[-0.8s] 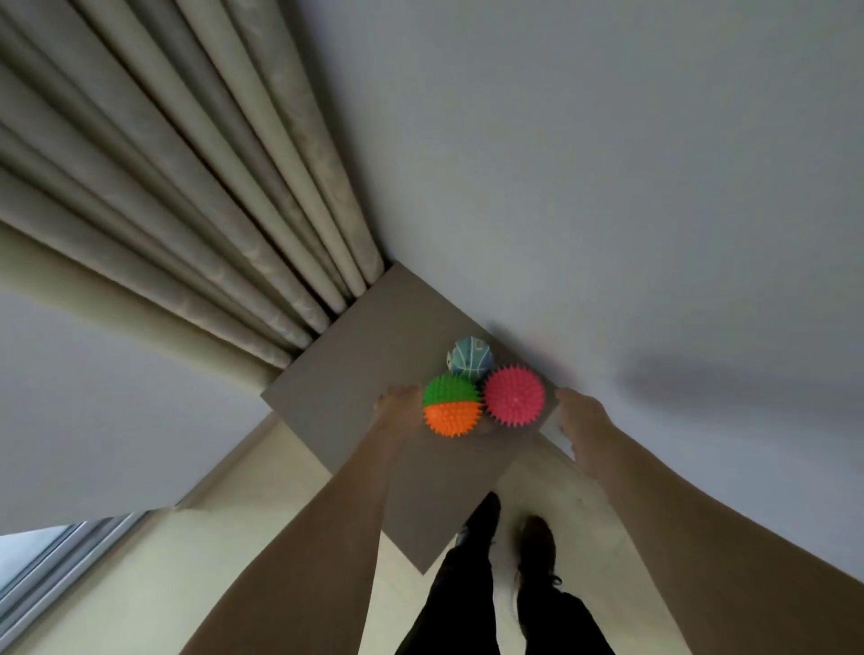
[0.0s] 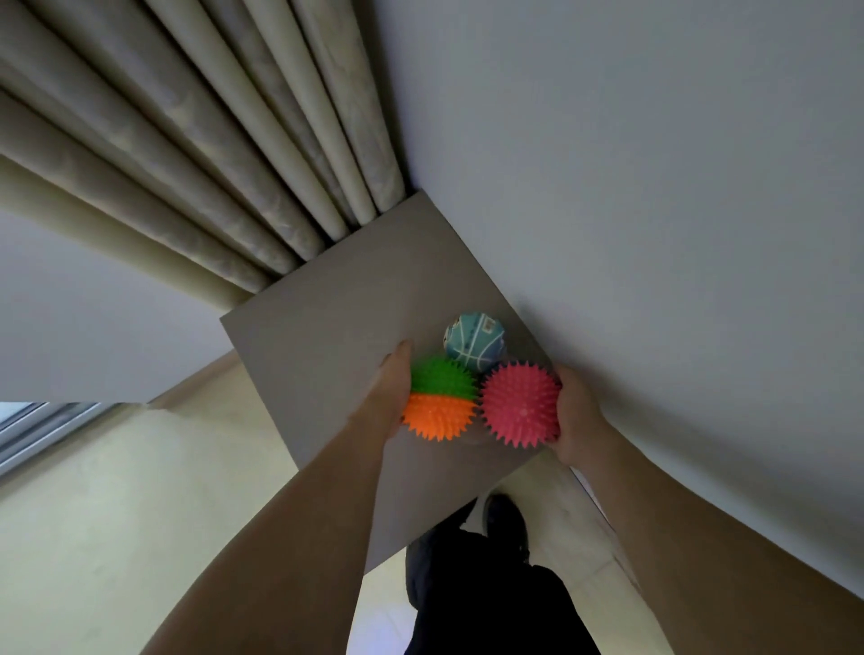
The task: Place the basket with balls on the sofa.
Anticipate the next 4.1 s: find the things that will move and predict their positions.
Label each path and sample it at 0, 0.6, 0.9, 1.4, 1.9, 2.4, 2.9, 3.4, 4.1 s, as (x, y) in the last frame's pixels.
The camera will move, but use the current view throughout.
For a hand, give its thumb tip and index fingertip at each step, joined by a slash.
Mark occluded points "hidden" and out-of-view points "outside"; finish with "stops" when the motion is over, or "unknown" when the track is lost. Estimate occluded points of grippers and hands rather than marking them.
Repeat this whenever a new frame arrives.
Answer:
clear basket with three colorful balls: (477, 389) (365, 481) outside outside outside outside hidden hidden hidden
left hand: (407, 339)/(421, 355) (149, 495)/(224, 471) outside outside unknown
right hand: (542, 366)/(530, 387) (477, 426)/(428, 450) outside outside unknown

